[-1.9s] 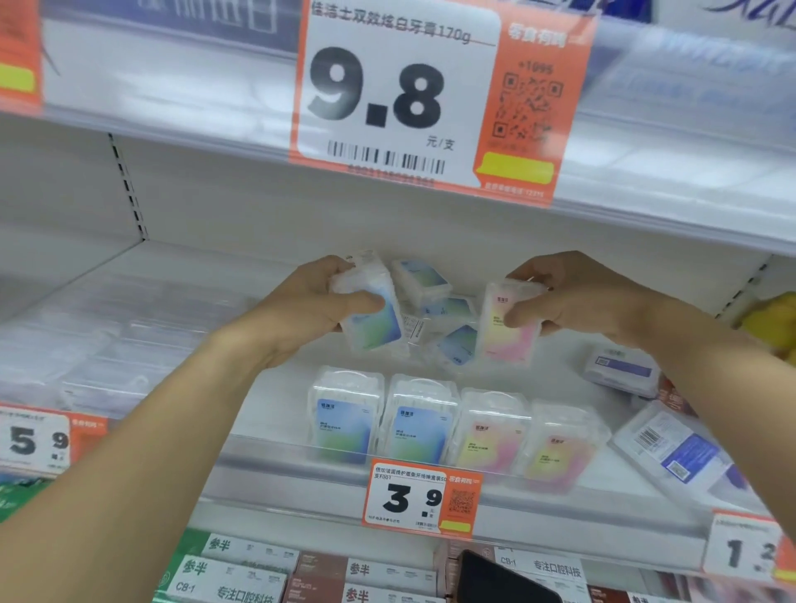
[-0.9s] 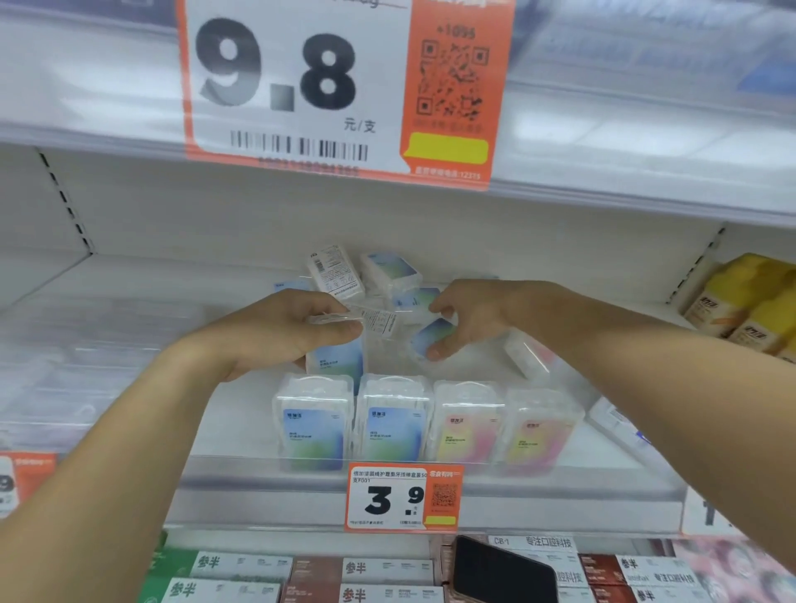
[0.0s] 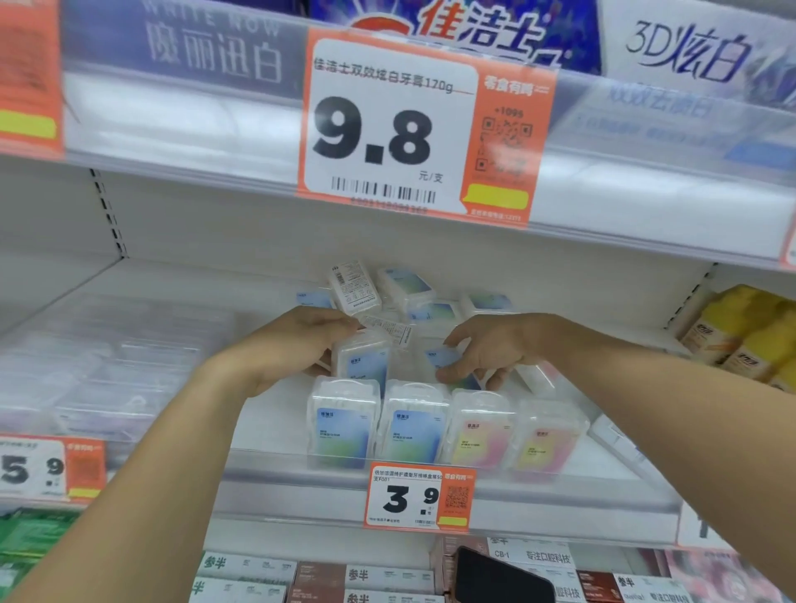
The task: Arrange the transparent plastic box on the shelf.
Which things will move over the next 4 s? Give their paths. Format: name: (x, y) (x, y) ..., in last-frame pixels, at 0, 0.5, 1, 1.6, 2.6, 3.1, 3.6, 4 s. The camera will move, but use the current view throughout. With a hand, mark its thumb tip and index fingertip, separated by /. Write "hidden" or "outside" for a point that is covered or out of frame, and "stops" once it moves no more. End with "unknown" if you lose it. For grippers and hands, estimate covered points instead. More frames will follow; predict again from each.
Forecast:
clear plastic box with blue label: (363, 358) (356, 360) (350, 365) stops
clear plastic box with pink label: (537, 375) (537, 375) (537, 375) (537, 375) (539, 373) (523, 374) (579, 356) (570, 344)
clear plastic box with blue label: (445, 361) (422, 358) (415, 368) stops
clear plastic box with pink label: hidden hidden hidden hidden (495, 339) (495, 334) (483, 346) (476, 342)
left hand: (357, 323)/(373, 336) (357, 323)/(371, 336) (354, 349)/(370, 354) (359, 356)/(375, 360) (390, 294)/(394, 303) (512, 321)/(513, 301) (524, 354)/(517, 319) (507, 355)/(497, 314)
right hand: (436, 381)/(443, 351) (418, 353)/(419, 350) (401, 357)/(400, 377) (403, 371)/(403, 384) (509, 372)/(533, 343) (512, 355)/(532, 339) (561, 355)/(571, 328) (549, 342)/(559, 309)

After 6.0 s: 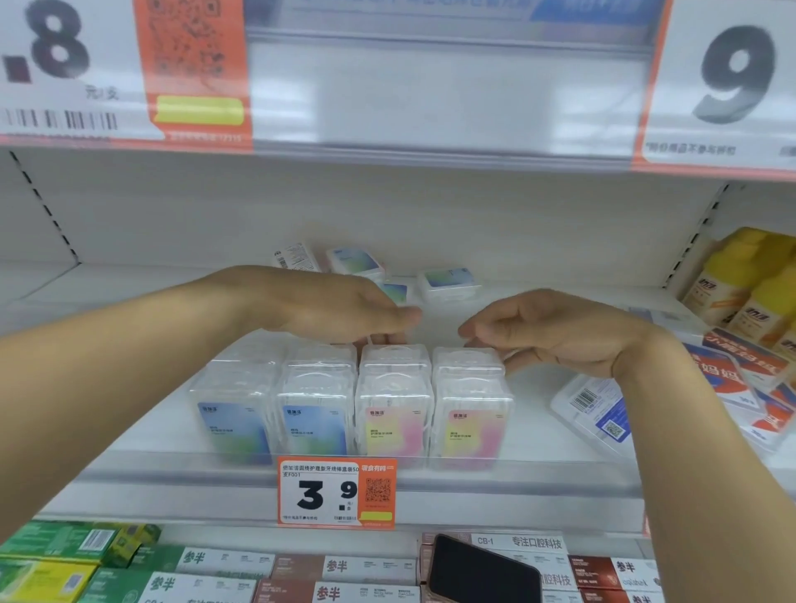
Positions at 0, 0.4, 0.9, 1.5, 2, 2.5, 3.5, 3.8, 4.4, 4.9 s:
clear plastic box with blue label: (354, 262) (354, 262) (340, 262) (328, 232) (261, 219) (298, 238) (331, 326) stops
clear plastic box with blue label: (394, 292) (384, 293) (367, 287) (341, 263) (298, 271) (236, 283) (269, 329) (265, 337) stops
clear plastic box with pink label: hidden (313, 316) (219, 310) stops
left hand: (415, 314)/(385, 348) (326, 325)/(341, 295) (283, 285)/(290, 300) (308, 238)/(312, 263) (260, 271)/(247, 236) (209, 255)/(212, 230) (267, 303)/(282, 318) (273, 311)/(285, 328) (269, 310)/(289, 330) (257, 289)/(258, 289)
right hand: (469, 335)/(459, 340) (369, 311)/(373, 271) (349, 296)/(342, 253) (336, 267)/(326, 218) (273, 243)/(281, 235) (294, 234)/(280, 220) (321, 318)/(322, 325) (329, 333)/(326, 337) (349, 301)/(343, 297) (376, 267)/(380, 257)

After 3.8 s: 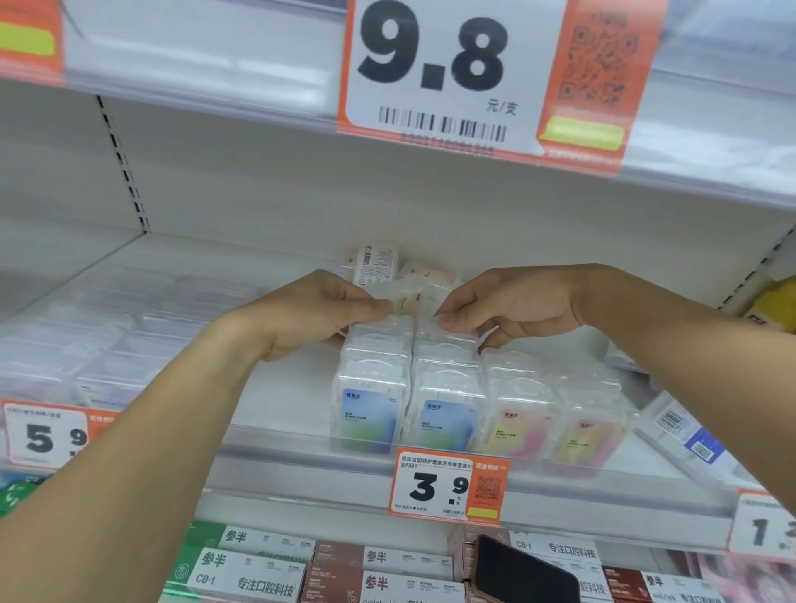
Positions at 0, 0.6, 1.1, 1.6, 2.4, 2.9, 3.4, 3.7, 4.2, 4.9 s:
clear plastic box with pink label: (398, 298) (398, 298) (398, 298) (371, 272) (469, 239) (576, 294) (558, 319) (538, 332) (532, 343) (513, 345)
clear plastic box with pink label: (428, 275) (428, 275) (428, 275) (438, 279) (541, 245) (623, 328) (608, 338) (600, 338) (595, 352) (589, 357)
left hand: (392, 306)/(394, 322) (392, 304)/(398, 325) (361, 281)/(361, 281) (362, 280)/(357, 266) (474, 256)/(440, 240) (523, 301)/(507, 244) (518, 331)/(543, 289) (550, 325)/(519, 331) (536, 327)/(504, 328) (545, 332)/(493, 340)
right hand: (443, 332)/(435, 335) (459, 303)/(444, 298) (456, 270)/(457, 260) (442, 284)/(450, 265) (518, 261)/(549, 206) (594, 326)/(600, 297) (587, 315)/(569, 325) (582, 314)/(569, 325) (576, 326)/(560, 338) (575, 341)/(560, 349)

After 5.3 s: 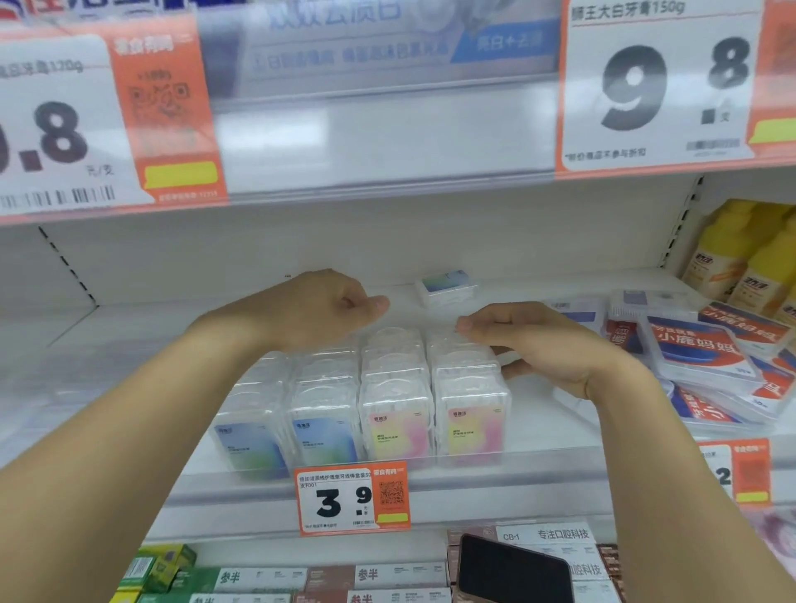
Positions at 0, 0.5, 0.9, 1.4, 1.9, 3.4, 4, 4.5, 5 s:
clear plastic box with blue label: (211, 332) (211, 332) (211, 332) (212, 327) (205, 325) (220, 300) (264, 329) (264, 336) (267, 338)
clear plastic box with pink label: (298, 289) (298, 289) (298, 289) (296, 301) (320, 304) (306, 305) stops
clear plastic box with blue label: (445, 287) (445, 287) (445, 287) hidden hidden (440, 266) (338, 321) (338, 329) (336, 330)
left hand: (389, 296)/(365, 326) (351, 315)/(316, 341) (288, 262)/(294, 297) (281, 337)/(263, 309) (272, 351)/(243, 303) (265, 294)/(255, 263) (275, 307)/(297, 313) (276, 321)/(298, 331) (276, 326)/(297, 333)
right hand: (458, 321)/(449, 332) (451, 338)/(449, 336) (422, 261)/(437, 264) (269, 303)/(298, 248) (329, 323)/(320, 284) (426, 269)/(440, 243) (327, 307)/(329, 304) (330, 329)/(334, 337) (324, 331)/(331, 324)

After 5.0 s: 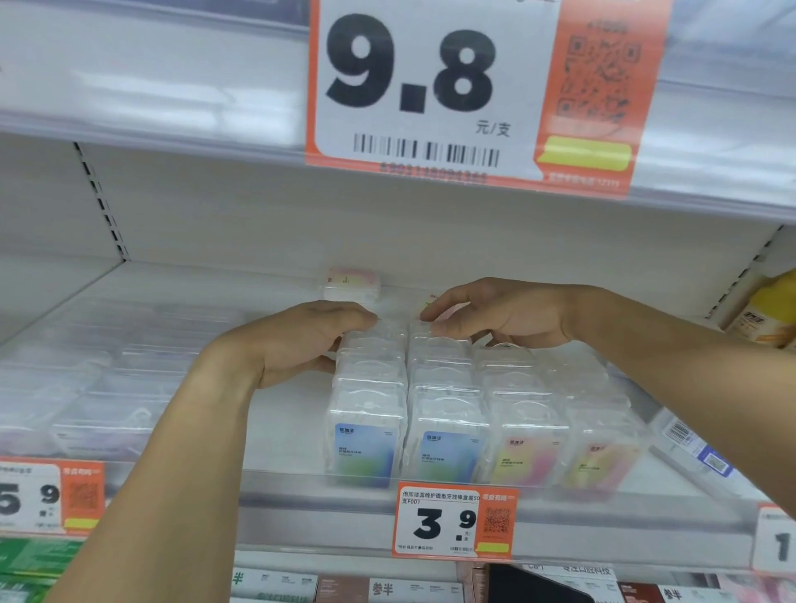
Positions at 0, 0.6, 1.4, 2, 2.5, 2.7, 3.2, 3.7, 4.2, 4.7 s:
clear plastic box with pink label: (430, 302) (437, 306) (493, 308) (543, 310) (570, 342) (570, 343) (562, 343) stops
clear plastic box with pink label: (352, 287) (352, 287) (352, 287) (426, 259) (508, 333) (506, 334) (498, 338) stops
left hand: (377, 321)/(393, 332) (372, 299)/(385, 315) (353, 250)/(315, 273) (417, 251)/(400, 229) (521, 330)/(500, 321) (540, 310)/(508, 333) (534, 333)/(499, 348) (484, 282)/(443, 300) (395, 328)/(371, 309) (404, 316)/(363, 286)
right hand: (431, 336)/(423, 327) (439, 287)/(448, 292) (477, 306)/(478, 291) (539, 286)/(533, 284) (564, 321)/(548, 331) (565, 318)/(549, 347) (563, 330)/(541, 358) (578, 322)/(549, 343) (590, 350)/(574, 334) (658, 335)/(638, 320)

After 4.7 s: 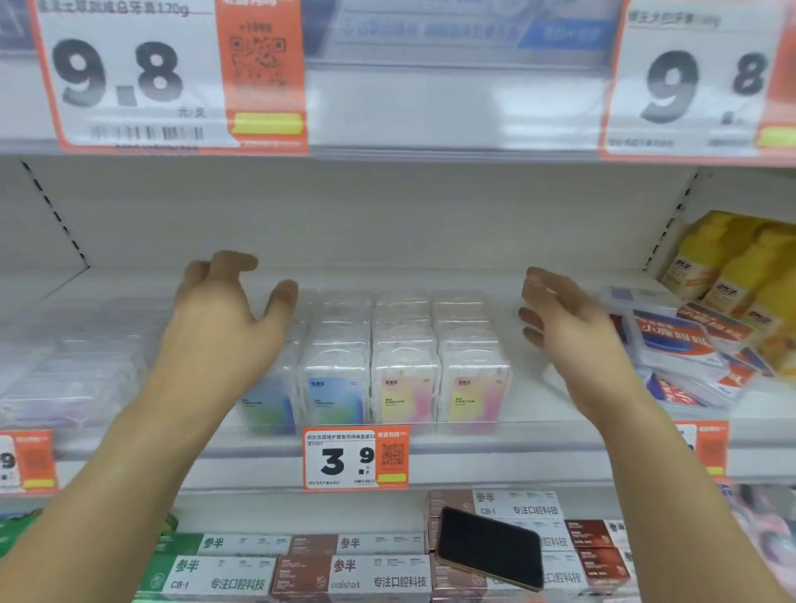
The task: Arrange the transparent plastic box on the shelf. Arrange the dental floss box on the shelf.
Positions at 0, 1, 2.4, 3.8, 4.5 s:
dental floss box with blue barcode label: (592, 371) (606, 362) (543, 341) (555, 331) (555, 331)
red and blue dental floss box: (675, 338) (675, 338) (655, 310) (620, 312) (620, 312)
red and blue dental floss box: (736, 374) (758, 344) (774, 381) (765, 360) (737, 390)
red and blue dental floss box: (674, 392) (674, 392) hidden (644, 370) (665, 392)
left hand: (291, 283)/(260, 261) (637, 383)/(599, 346) (666, 361)/(651, 308) (653, 392)/(644, 362) (678, 415)/(667, 379)
right hand: (525, 280)/(518, 270) (641, 357)/(663, 296) (745, 401)/(756, 358) (757, 362)/(759, 320) (713, 395)/(711, 360)

